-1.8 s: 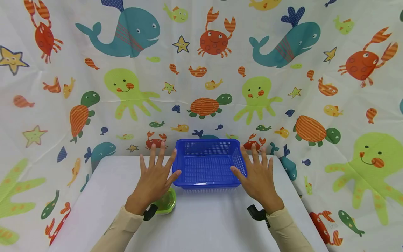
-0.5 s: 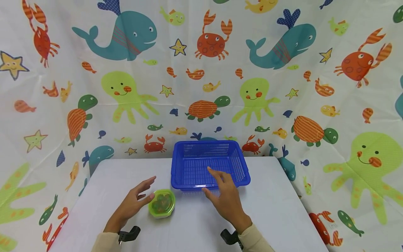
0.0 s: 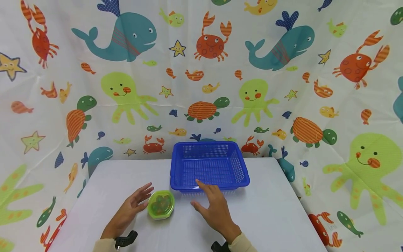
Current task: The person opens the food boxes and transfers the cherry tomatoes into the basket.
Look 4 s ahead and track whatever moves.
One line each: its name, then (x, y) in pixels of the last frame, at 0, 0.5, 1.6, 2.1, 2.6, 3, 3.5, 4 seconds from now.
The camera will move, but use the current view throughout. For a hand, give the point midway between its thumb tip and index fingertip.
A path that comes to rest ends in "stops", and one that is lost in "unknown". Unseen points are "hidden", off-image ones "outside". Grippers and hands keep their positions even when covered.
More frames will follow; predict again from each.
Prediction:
green round plastic lid: (161, 204) (161, 204) (161, 203) (161, 202) (161, 202) (161, 202) (168, 204) (182, 203)
left hand: (146, 193) (145, 196) (146, 201) stops
right hand: (189, 192) (180, 200) (162, 213) (161, 214) (161, 213) (161, 212) (169, 216) (183, 216)

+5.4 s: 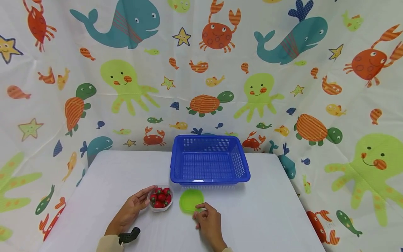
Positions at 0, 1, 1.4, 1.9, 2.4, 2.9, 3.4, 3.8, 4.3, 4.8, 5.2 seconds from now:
red cherry tomato: hidden hidden hidden hidden (163, 197) (163, 197) (163, 198) (163, 198) (164, 197) (166, 193) (171, 184)
right hand: (191, 212) (164, 202) (157, 199) (155, 199) (156, 198) (156, 199) (157, 200) (157, 201) (160, 197) (162, 195) (167, 186)

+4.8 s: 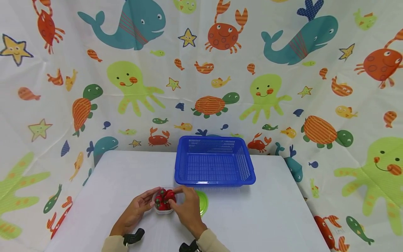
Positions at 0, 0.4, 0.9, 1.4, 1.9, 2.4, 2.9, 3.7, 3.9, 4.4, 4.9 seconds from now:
red cherry tomato: (170, 195) (175, 186) (182, 176) (186, 169) (188, 168) (187, 168) (188, 168) (189, 166) stops
right hand: (167, 196) (171, 187) (178, 175) (183, 169) (185, 169) (184, 170) (184, 169) (186, 167) (187, 168) stops

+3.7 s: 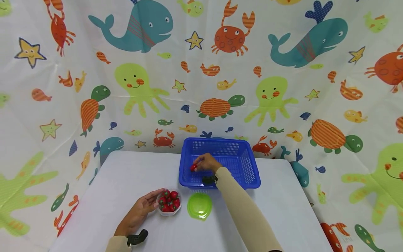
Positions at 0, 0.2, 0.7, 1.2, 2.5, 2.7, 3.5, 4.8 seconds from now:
right hand: (190, 169) (192, 170) (193, 170) (194, 169) (181, 165) (178, 171) (163, 192) (162, 195)

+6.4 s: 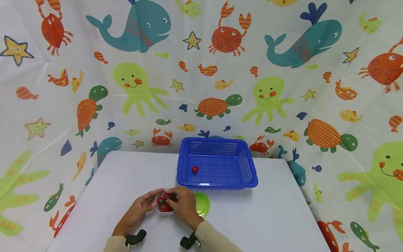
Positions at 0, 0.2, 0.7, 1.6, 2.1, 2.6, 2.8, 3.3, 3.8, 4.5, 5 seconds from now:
red cherry tomato: (166, 196) (166, 196) (167, 194) (175, 180) (186, 168) (193, 163) (195, 162) (198, 160) stops
left hand: (155, 197) (155, 197) (155, 197) (156, 196) (156, 197) (156, 197) (156, 197) (156, 197) (156, 197) (155, 194) (155, 188)
right hand: (162, 197) (162, 197) (164, 196) (172, 182) (184, 168) (192, 164) (194, 162) (196, 160) stops

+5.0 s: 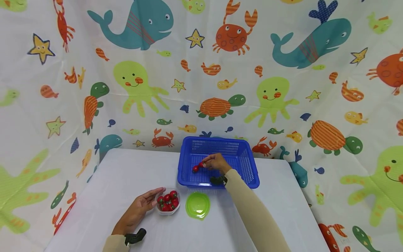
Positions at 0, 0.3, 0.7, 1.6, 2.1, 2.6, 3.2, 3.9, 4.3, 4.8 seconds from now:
right hand: (199, 165) (199, 164) (200, 165) (195, 156) (191, 165) (186, 179) (178, 194) (169, 203) (167, 205) (163, 206)

